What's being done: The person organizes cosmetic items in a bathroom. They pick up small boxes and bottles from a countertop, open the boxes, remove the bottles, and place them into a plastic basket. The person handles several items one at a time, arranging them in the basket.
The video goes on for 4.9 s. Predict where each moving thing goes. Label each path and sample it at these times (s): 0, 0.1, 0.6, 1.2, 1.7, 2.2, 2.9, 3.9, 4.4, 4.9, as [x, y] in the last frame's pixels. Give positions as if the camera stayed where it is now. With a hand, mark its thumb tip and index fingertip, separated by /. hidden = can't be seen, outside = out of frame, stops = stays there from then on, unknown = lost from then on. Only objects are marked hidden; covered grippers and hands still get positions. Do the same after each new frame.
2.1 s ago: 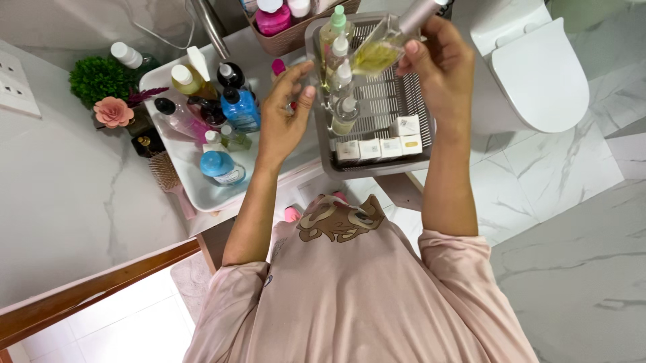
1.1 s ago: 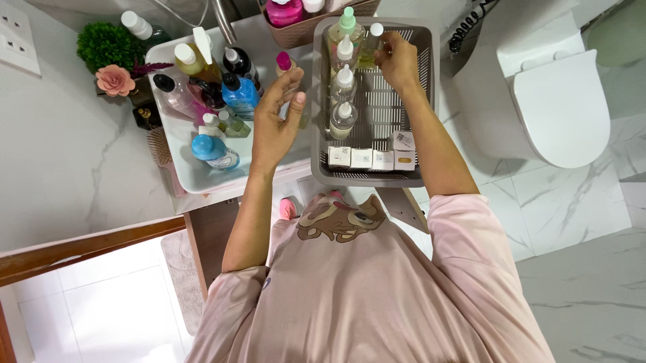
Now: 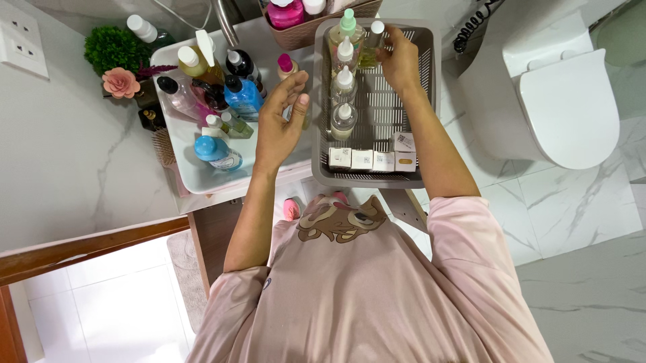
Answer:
clear white-capped bottle of yellow liquid: [371, 45] [371, 46] [351, 41] stops
left hand: [307, 96]/[302, 73] [306, 96]/[302, 74] [288, 96]/[285, 74] [166, 119]/[160, 118] [60, 130]/[101, 124] [24, 138]/outside [47, 151]/[16, 128] [208, 139]/[199, 144] [201, 139]/[192, 142] [131, 101]/[133, 99]
right hand: [379, 50]/[385, 24] [380, 51]/[387, 23] [379, 34]/[388, 7] [219, 81]/[220, 64] [188, 103]/[189, 95] [189, 117]/[184, 94] [159, 105]/[149, 91] [220, 106]/[214, 96] [224, 107]/[216, 94] [227, 102]/[220, 90]

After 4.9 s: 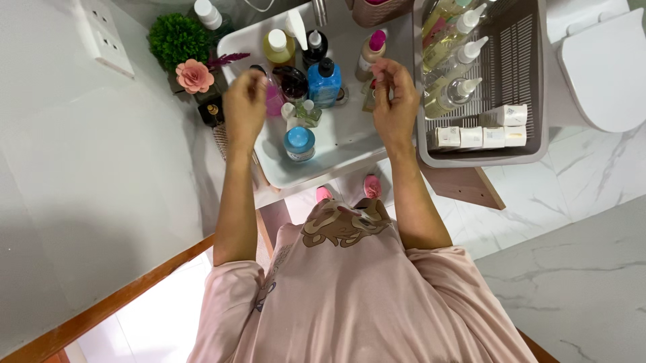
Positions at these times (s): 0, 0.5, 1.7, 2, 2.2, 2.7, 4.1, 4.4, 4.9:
frosted pump bottle with pink label: [369, 99] [369, 99] hidden hidden hidden hidden [416, 98] [410, 99] [396, 88]
left hand: [265, 79]/[263, 78] [288, 33]/[286, 25] outside outside outside [300, 19]/outside [384, 57]/[378, 37] [369, 68]/[364, 48] [382, 104]/[369, 67]
right hand: [380, 77]/[378, 64] [415, 49]/[416, 36] outside outside outside outside [418, 100]/[421, 78] [410, 106]/[415, 90] [398, 96]/[408, 75]

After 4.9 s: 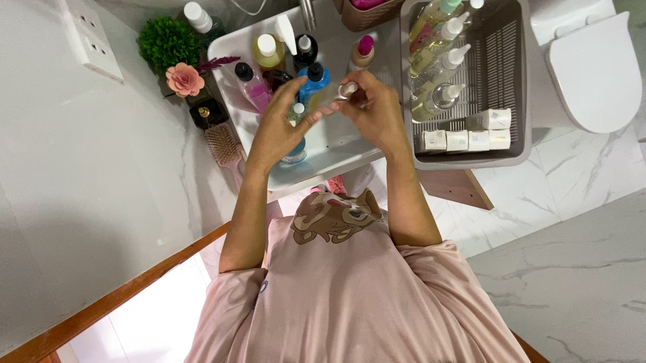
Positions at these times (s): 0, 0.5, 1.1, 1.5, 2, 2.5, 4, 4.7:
frosted pump bottle with pink label: [335, 98] [318, 108] [356, 116] [430, 108] [557, 57] [567, 61] [471, 18] [456, 19]
left hand: [318, 113]/[303, 79] [322, 124]/[308, 93] [353, 123]/[351, 106] [410, 107]/[414, 94] [478, 81]/[479, 66] [503, 69]/[500, 51] [470, 71]/[454, 40] [477, 66]/[463, 35]
right hand: [336, 106]/[343, 85] [322, 107]/[327, 89] [379, 98]/[376, 78] [444, 109]/[460, 64] [575, 56]/[574, 38] [576, 60]/[579, 40] [479, 21]/outside [453, 32]/[473, 4]

